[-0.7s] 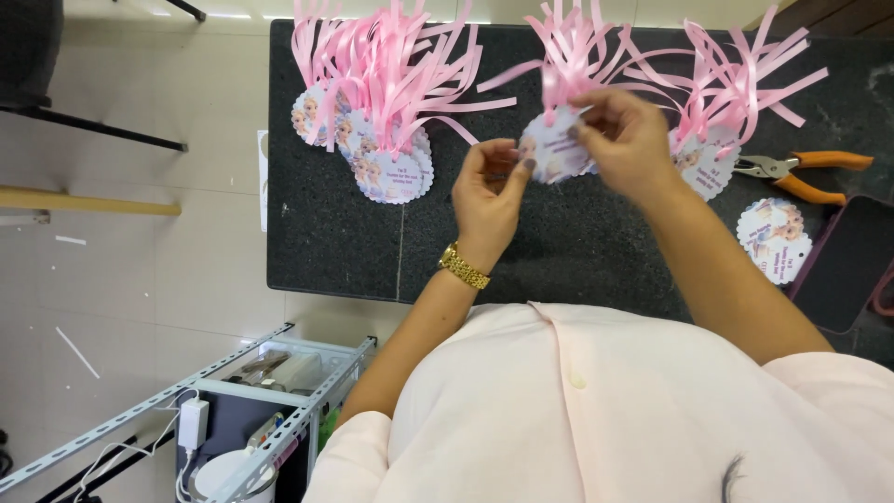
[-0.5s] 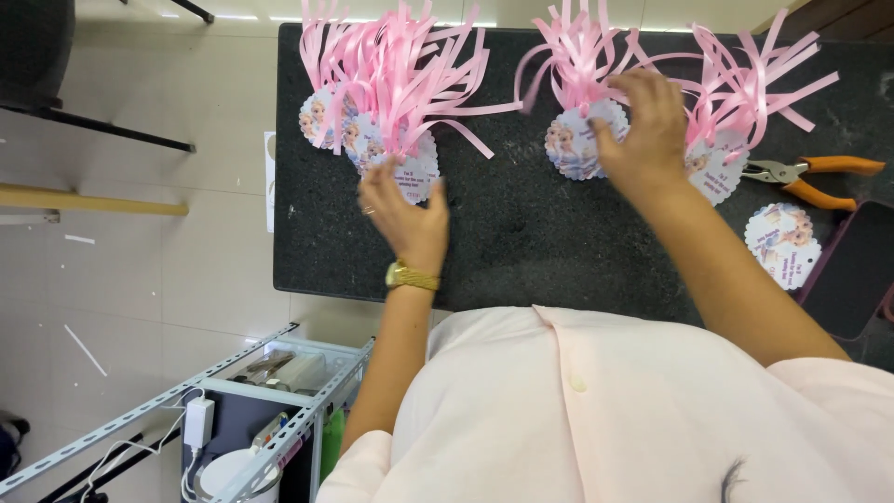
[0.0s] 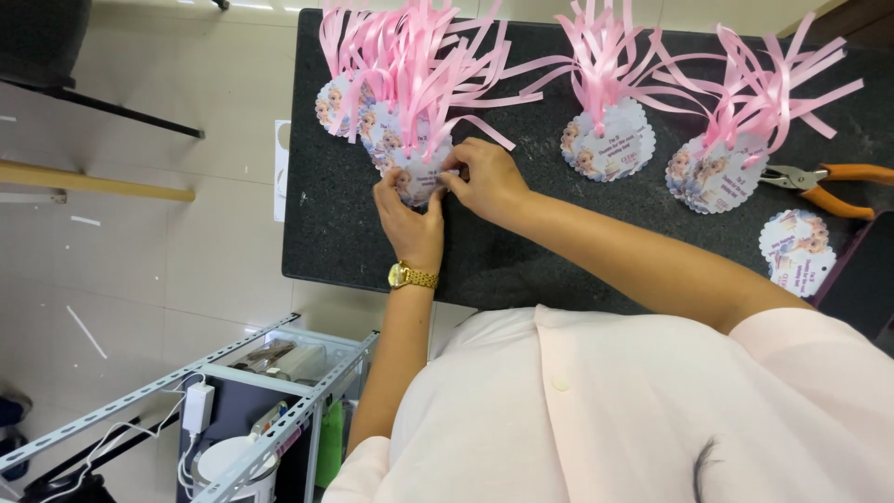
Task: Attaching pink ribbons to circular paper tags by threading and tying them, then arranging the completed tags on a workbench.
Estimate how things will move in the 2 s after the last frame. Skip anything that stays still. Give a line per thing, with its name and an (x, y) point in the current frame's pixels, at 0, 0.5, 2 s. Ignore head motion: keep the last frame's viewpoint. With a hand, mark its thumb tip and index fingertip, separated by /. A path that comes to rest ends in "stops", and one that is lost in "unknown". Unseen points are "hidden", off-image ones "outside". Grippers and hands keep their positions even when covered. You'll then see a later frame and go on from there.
round paper tag with pink ribbon: (419, 169) (586, 89) (630, 141)
left hand: (440, 188)/(400, 171) (567, 170)/(519, 121) (415, 182)/(398, 163)
right hand: (444, 176)/(446, 160) (592, 71)/(587, 40) (460, 170)/(457, 158)

